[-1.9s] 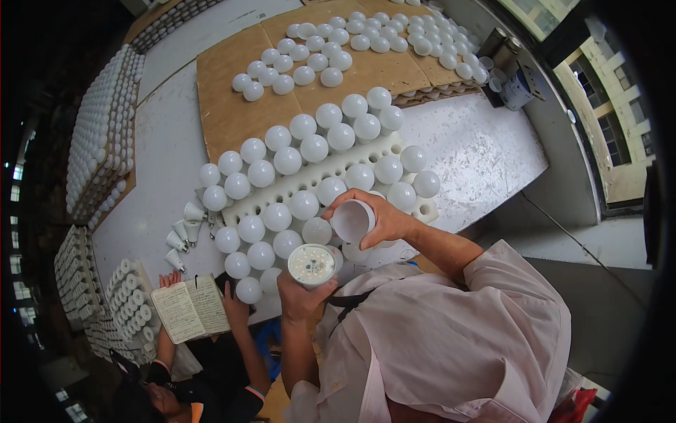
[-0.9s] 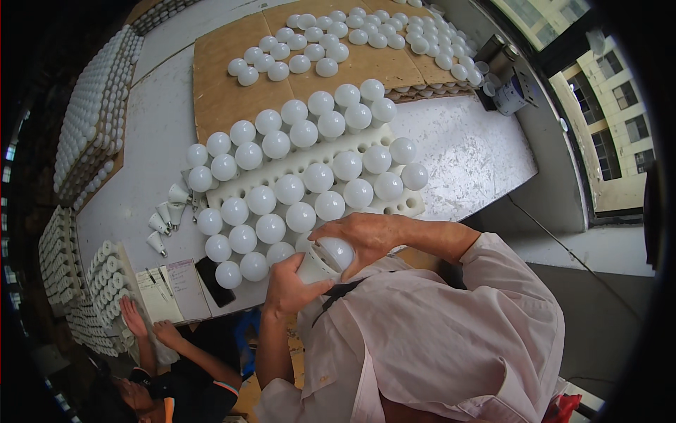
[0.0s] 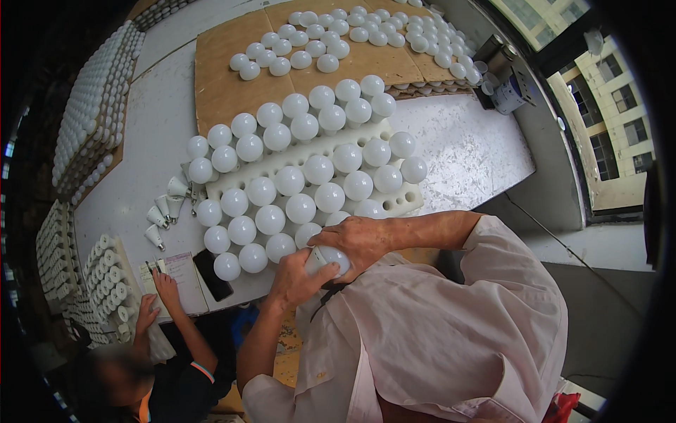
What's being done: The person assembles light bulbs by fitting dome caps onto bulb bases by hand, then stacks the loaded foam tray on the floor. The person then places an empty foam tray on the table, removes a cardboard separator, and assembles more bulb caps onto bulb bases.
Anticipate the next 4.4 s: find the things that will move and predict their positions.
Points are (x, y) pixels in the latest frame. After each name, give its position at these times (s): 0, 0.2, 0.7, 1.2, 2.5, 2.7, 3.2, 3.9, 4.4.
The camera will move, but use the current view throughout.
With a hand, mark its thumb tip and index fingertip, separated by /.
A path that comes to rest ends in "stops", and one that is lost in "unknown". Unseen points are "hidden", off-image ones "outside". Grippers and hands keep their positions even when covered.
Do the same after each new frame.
white dome cap: (333, 261) (333, 262) (354, 275) (388, 231) (399, 208) stops
white LED bulb base: (314, 263) (316, 263) (341, 254) (365, 245) hidden hidden hidden hidden hidden
white dome cap: hidden hidden hidden hidden (328, 66) (370, 56) (460, 181) (378, 196) (379, 204)
white LED bulb base: hidden hidden hidden hidden hidden hidden hidden (309, 236) (340, 230)
left hand: (335, 268)/(320, 262) (336, 267)/(322, 264) (351, 274)/(341, 273) (354, 238)/(357, 240) (263, 279)/(260, 273) (196, 260)/(191, 257) (207, 212)/(199, 208) (319, 256)/(318, 229) (352, 248)/(351, 230)
right hand: (337, 275)/(313, 244) (336, 276)/(314, 246) (342, 284)/(336, 274) (378, 251)/(385, 213) (323, 77)/(320, 55) (367, 59)/(364, 47) (461, 185)/(462, 163) (392, 207)/(364, 175) (391, 216)/(362, 182)

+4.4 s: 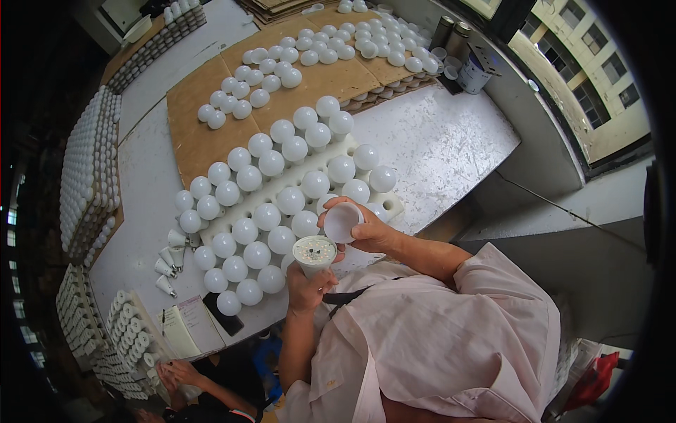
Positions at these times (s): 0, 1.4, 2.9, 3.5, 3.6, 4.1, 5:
white dome cap: (356, 191) (356, 191) (376, 207) (375, 209) (382, 208) stops
white dome cap: (342, 223) (321, 273) (399, 192) stops
white LED bulb base: (314, 255) (307, 281) hidden hidden hidden hidden hidden
foam tray loaded with bulbs: (279, 197) (279, 197) (286, 194) (283, 195) (290, 194) (288, 194) (290, 212)
left hand: (326, 269)/(327, 252) (318, 286)/(323, 283) (254, 299)/(246, 300) (247, 304)/(243, 300) (241, 302)/(237, 296) (247, 296)/(244, 293) (227, 296)/(238, 293)
right hand: (354, 233)/(325, 206) (323, 291)/(310, 261) (386, 214)/(389, 195) (388, 218)/(389, 204) (391, 215)/(389, 201) (397, 216)/(392, 198) (380, 158)/(373, 158)

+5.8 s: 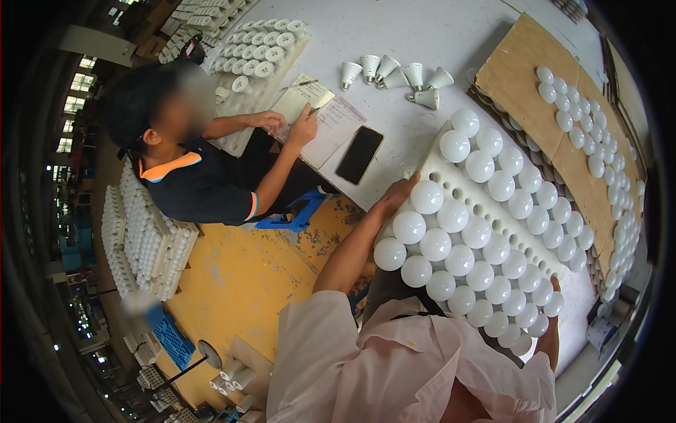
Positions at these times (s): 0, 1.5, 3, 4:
white dome cap: (509, 335) (352, 286) (163, 244) hidden
white dome cap: (521, 344) (366, 254) (157, 230) hidden
foam tray loaded with bulbs: (481, 233) (255, 307) (157, 279) (148, 245)
left hand: (420, 174)/(419, 192) (229, 308)/(234, 301) (152, 305)/(155, 300) (145, 280)/(148, 278)
right hand: (519, 258)/(511, 254) (227, 275)/(238, 278) (132, 251)/(135, 250) (127, 225)/(130, 223)

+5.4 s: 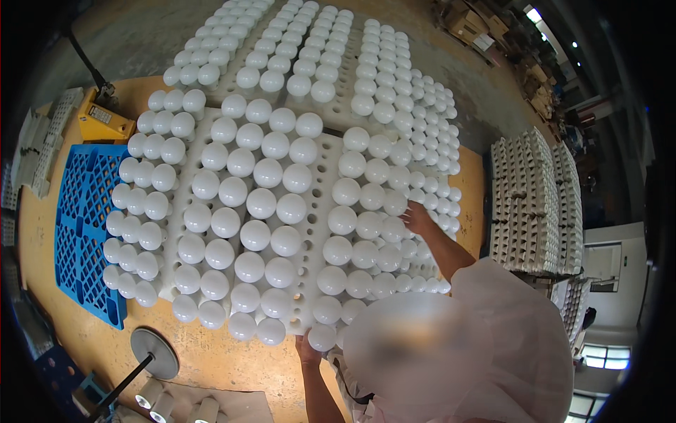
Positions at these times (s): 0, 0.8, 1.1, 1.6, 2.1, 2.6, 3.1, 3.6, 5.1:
foam tray loaded with bulbs: (322, 233) (327, 215) hidden hidden hidden hidden hidden hidden hidden
left hand: (312, 330)/(307, 319) (322, 351)/(313, 348) (331, 378)/(325, 376) (383, 417)/(383, 412) outside outside outside outside outside
right hand: (407, 197)/(401, 200) (403, 225)/(401, 224) (378, 298)/(374, 297) (324, 401)/(318, 399) outside outside outside outside outside

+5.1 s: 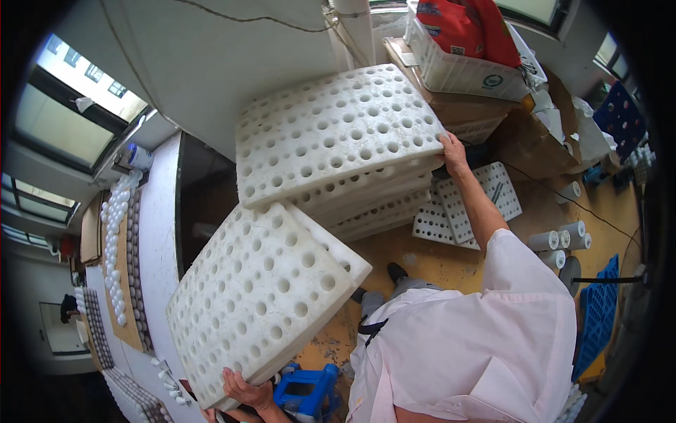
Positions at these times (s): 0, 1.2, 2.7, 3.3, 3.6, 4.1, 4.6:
pair of empty white foam trays: (259, 296) (125, 331) (146, 292) (154, 272) (173, 282) (172, 280) (175, 277)
brown wallet with phone: hidden hidden (161, 237) (163, 159) stops
left hand: (258, 368)/(235, 372) (163, 387)/(150, 399) (152, 362)/(150, 369) (155, 299)/(147, 306) (185, 308)/(174, 308) (185, 349)/(193, 353) (183, 327)/(191, 331)
right hand: (441, 135)/(438, 130) (219, 326)/(202, 308) (173, 261)/(162, 246) (175, 171)/(169, 159) (161, 190)/(161, 182) (162, 233)/(165, 223) (166, 216)/(172, 213)

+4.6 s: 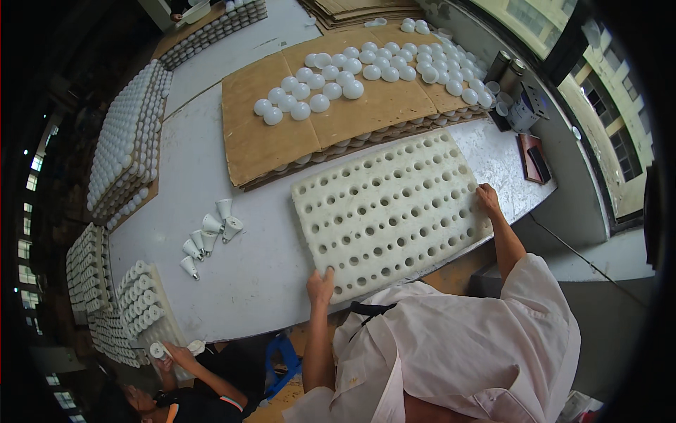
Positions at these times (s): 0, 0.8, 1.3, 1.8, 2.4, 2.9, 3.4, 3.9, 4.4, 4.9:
brown cardboard separator sheet: (343, 97) (343, 97) (343, 97) (343, 97) (345, 103) (348, 108) (349, 108) (349, 132) (352, 143) (360, 143)
left hand: (329, 270)/(323, 272) (330, 258)/(323, 268) (317, 270)/(313, 277) (292, 278)/(284, 278) (278, 173)/(283, 178) (264, 162)/(266, 163) (246, 164)/(243, 159) (222, 188)/(215, 175) (174, 194)/(170, 178) (123, 206)/(128, 190)
right hand: (476, 188)/(476, 190) (479, 188)/(477, 191) (464, 191)/(465, 196) (451, 166)/(456, 162) (457, 111)/(458, 114) (459, 100)/(454, 100) (473, 103)/(470, 99) (495, 116)/(490, 107) (533, 121)/(528, 111) (574, 124)/(564, 113)

